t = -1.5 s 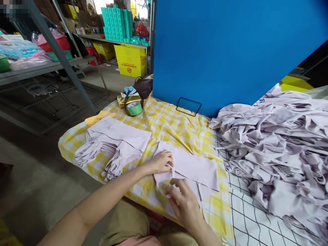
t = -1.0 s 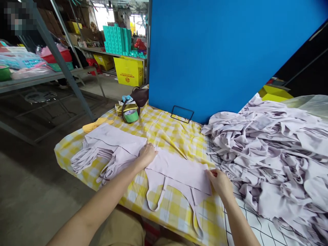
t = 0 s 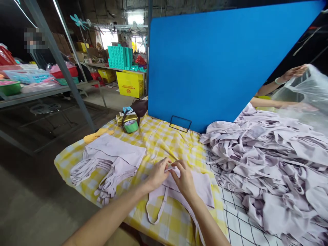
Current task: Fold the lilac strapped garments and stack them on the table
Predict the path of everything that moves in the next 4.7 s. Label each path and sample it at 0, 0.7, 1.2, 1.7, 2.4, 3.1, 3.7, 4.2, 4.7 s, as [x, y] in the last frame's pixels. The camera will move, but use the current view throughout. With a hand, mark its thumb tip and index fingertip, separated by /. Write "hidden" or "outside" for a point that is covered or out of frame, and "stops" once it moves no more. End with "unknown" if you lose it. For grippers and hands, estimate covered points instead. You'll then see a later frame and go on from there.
lilac strapped garment: [182, 186] [181, 186] [174, 182] [178, 183] [179, 182] [179, 180] [203, 156] [178, 224] [205, 194]
left hand: [166, 171]/[172, 165] [163, 177]/[169, 178] [159, 164]/[161, 163] [158, 159]/[156, 157] [151, 157]/[153, 158] [157, 158]/[156, 159] [160, 134]/[162, 134] [135, 211]/[142, 221] [151, 151]/[156, 148]
right hand: [172, 168]/[170, 166] [170, 178]/[171, 180] [193, 172]/[192, 169] [204, 179]/[207, 182] [204, 176]/[207, 182] [206, 172]/[207, 176] [252, 169]/[254, 170] outside [277, 190]/[281, 196]

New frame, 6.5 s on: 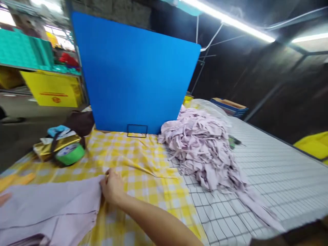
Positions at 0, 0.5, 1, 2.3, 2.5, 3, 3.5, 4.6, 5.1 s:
lilac strapped garment: [54, 208] [31, 226] stops
lilac strapped garment: hidden [215, 177] [227, 175] [155, 235] [174, 223] [147, 219] [147, 226] [150, 215] [149, 214]
right hand: [104, 182]/[105, 175] [218, 166]/[218, 161] [230, 154]/[226, 158] [165, 189]/[165, 195] [189, 179]/[185, 180] [161, 198]/[161, 202] [156, 197]/[155, 201] [187, 206]/[188, 210] [157, 193]/[152, 191]

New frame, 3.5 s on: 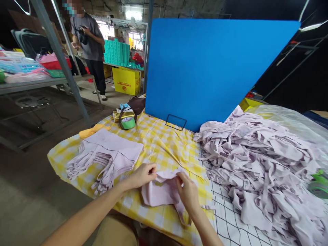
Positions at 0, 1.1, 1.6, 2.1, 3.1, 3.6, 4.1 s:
lilac strapped garment: [164, 190] [168, 185] [166, 187] [167, 189] [177, 189] hidden [184, 229]
left hand: [156, 176]/[152, 176] [138, 182]/[142, 183] [167, 174]/[168, 171] [173, 171]/[173, 170] [136, 139]/[124, 140] [108, 146]/[95, 144] [144, 169]/[138, 165]
right hand: [177, 177]/[174, 180] [205, 201]/[204, 206] [178, 177]/[174, 174] [177, 175]/[177, 171] [232, 206]/[243, 215] unknown

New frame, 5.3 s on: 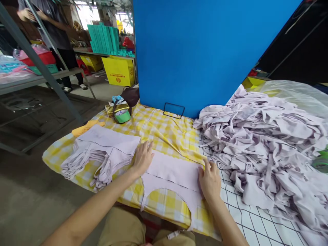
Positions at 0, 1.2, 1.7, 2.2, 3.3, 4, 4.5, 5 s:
left hand: [153, 155]/[156, 143] [197, 194]/[202, 180] [196, 200]/[201, 187] outside [215, 228]/[212, 245] [184, 190]/[186, 183] [183, 183]/[184, 184] [185, 181]/[185, 182]
right hand: [199, 167]/[200, 159] outside outside outside [213, 223]/[205, 213] [198, 201]/[196, 203] [188, 186]/[187, 186] [191, 185]/[187, 184]

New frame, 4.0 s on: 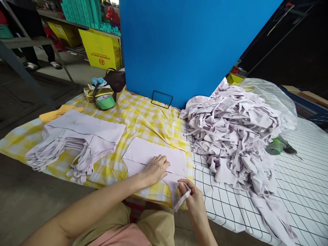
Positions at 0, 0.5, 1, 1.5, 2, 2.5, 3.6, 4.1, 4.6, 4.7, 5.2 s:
lilac strapped garment: [155, 160] [156, 160] [155, 159] [155, 159] [155, 159] [156, 159] [156, 162] [156, 161] [147, 162] [145, 162] [150, 159]
left hand: [167, 174]/[169, 168] [167, 168]/[168, 169] [169, 166]/[169, 167] [168, 166]/[168, 167] [168, 167]/[167, 167] [166, 177]/[168, 169] [142, 157]/[148, 152] [135, 167]/[142, 158] [139, 175]/[149, 166] [136, 181]/[150, 181] [137, 176]/[145, 181]
right hand: [179, 183]/[177, 185] [171, 170]/[170, 171] [174, 169]/[170, 169] [175, 171]/[169, 169] [170, 166]/[168, 166] [185, 204]/[183, 191] [142, 219]/[142, 208] [126, 228]/[125, 231] [130, 231]/[124, 230] [140, 205]/[130, 198] [149, 174]/[150, 162]

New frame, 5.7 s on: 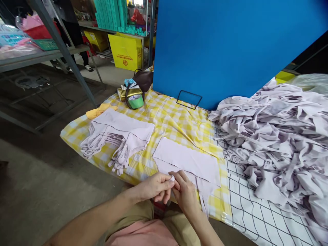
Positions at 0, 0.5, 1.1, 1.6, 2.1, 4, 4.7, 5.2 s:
lilac strapped garment: [187, 163] [186, 162] [188, 162] [188, 162] [188, 162] [186, 163] [192, 163] [142, 165]
left hand: [177, 182]/[180, 192] [179, 185]/[179, 197] [173, 162]/[174, 162] [174, 160]/[175, 161] [175, 160]/[175, 161] [165, 143]/[163, 140] [173, 143]/[171, 143] [69, 109]/[74, 110]
right hand: [174, 182]/[167, 175] [179, 180]/[173, 177] [182, 170]/[178, 169] [182, 163]/[176, 160] [182, 164]/[176, 161] [213, 163]/[218, 167] [221, 166]/[219, 161] [208, 172]/[204, 166]

